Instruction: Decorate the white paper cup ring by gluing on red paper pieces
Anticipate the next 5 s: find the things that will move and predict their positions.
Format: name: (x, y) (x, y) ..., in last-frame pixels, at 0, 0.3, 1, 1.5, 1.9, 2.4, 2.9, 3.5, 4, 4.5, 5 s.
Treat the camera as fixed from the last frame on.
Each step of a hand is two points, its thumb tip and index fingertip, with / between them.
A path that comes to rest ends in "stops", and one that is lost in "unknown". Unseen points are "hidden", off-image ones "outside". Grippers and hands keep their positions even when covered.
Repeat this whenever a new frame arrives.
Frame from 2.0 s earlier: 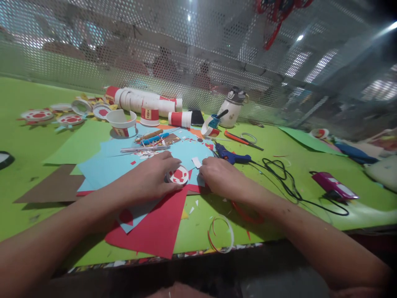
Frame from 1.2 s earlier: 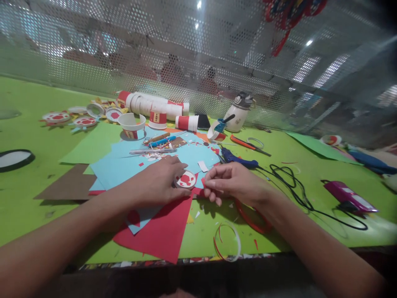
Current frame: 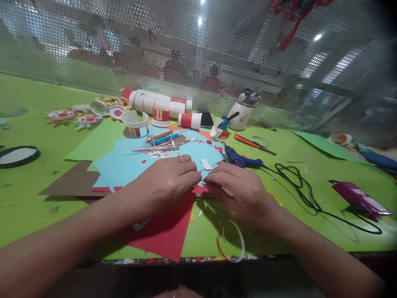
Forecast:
small red paper piece: (203, 185) (202, 182) (198, 176) (195, 179) hidden hidden hidden hidden hidden hidden hidden
left hand: (197, 179)/(194, 187) (194, 177)/(193, 183) (193, 185)/(190, 189) stops
right hand: (209, 186)/(204, 188) (211, 180)/(207, 185) (205, 173)/(201, 179) (202, 176)/(197, 181) (202, 177)/(199, 183) (205, 174)/(201, 179) (204, 175)/(204, 180) (207, 171)/(205, 177) (209, 171)/(206, 178) (205, 178)/(200, 183) (203, 180)/(200, 183)

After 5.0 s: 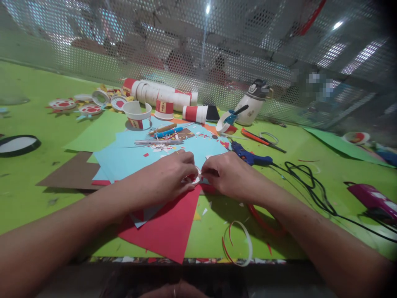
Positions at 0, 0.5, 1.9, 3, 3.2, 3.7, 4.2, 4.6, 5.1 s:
white paper cup ring with red decorations: (195, 175) (196, 175) (195, 176) (194, 175) (195, 174) (193, 173) (195, 167) stops
left hand: (195, 182)/(197, 184) (195, 182)/(196, 185) (196, 181)/(195, 182) (193, 184)/(196, 175) (194, 182)/(199, 172) (197, 184)/(201, 157) (198, 178)/(205, 146) (200, 177)/(210, 142) (197, 178)/(206, 147)
right hand: (208, 176)/(204, 179) (210, 174)/(205, 179) (216, 164)/(212, 167) (218, 168)/(212, 172) (216, 172)/(209, 177) (220, 162)/(217, 166) (228, 165)/(223, 171) (221, 165)/(218, 171) (218, 165)/(209, 164)

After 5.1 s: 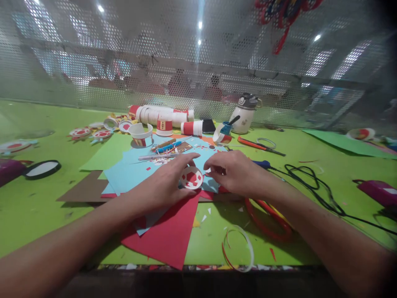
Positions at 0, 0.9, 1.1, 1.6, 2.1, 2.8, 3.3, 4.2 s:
blue hot glue gun: (257, 164) (257, 164) (257, 164) (257, 164) (257, 164) (244, 162) (267, 144) (240, 170)
right hand: (214, 172)/(205, 172) (209, 169)/(212, 173) (202, 173)/(210, 183) (196, 167)/(206, 174) (238, 138)/(243, 144) (256, 168)/(247, 166) (262, 151)/(253, 150) (239, 183)/(243, 194)

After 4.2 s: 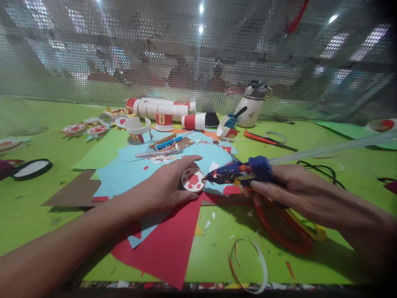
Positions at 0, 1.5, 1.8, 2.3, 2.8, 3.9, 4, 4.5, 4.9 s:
blue hot glue gun: (251, 171) (245, 171) (245, 171) (245, 171) (244, 170) (264, 147) (257, 154) (252, 168) (254, 169)
right hand: (250, 187)/(253, 198) (244, 184)/(250, 198) (242, 182)/(251, 198) (242, 183)/(251, 199) (243, 182)/(252, 198) (266, 159)/(260, 147) (266, 162)/(257, 153) (267, 175)/(250, 162) (216, 175)/(213, 179)

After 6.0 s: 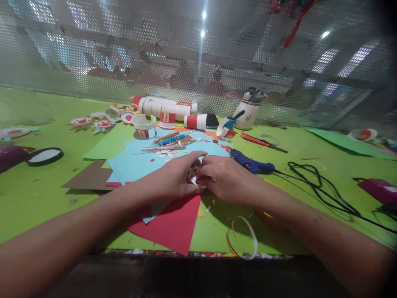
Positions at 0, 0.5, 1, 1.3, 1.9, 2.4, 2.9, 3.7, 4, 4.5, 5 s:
white paper cup ring with red decorations: (194, 177) (198, 177) (199, 176) (199, 176) (198, 175) (196, 177) (198, 177) (198, 181) (199, 181) (200, 179) (202, 174)
left hand: (200, 188)/(208, 158) (204, 188)/(207, 161) (205, 187)/(205, 156) (201, 187)/(208, 156) (202, 188)/(207, 156) (199, 187)/(207, 157) (201, 187)/(207, 156) (207, 193)/(207, 161) (207, 194)/(207, 161) (205, 192)/(206, 158) (205, 186)/(209, 156)
right hand: (202, 181)/(202, 187) (207, 169)/(204, 172) (208, 168)/(207, 173) (207, 175)/(207, 180) (206, 176)/(206, 179) (201, 181)/(198, 182) (205, 171)/(205, 175) (210, 175)/(210, 180) (210, 176)/(209, 181) (212, 163)/(213, 171) (223, 172)/(225, 176)

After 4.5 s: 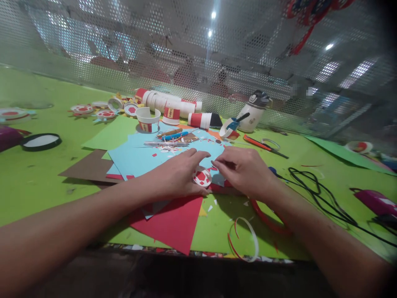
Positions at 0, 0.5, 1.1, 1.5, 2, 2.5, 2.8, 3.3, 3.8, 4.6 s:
white paper cup ring with red decorations: (202, 178) (206, 173) (210, 180) (211, 180) (209, 175) stops
left hand: (207, 191)/(210, 157) (208, 185)/(214, 155) (209, 191)/(221, 158) (211, 192)/(223, 160) (208, 185)/(221, 156) (209, 183)/(223, 154) (206, 181)/(223, 153) stops
right hand: (216, 162)/(217, 170) (227, 173)/(229, 176) (224, 182)/(231, 186) (222, 181)/(232, 187) (226, 180)/(232, 189) (224, 180)/(228, 189) (224, 179)/(227, 189) (227, 179)/(229, 187) (222, 177)/(230, 185) (222, 179)/(233, 190)

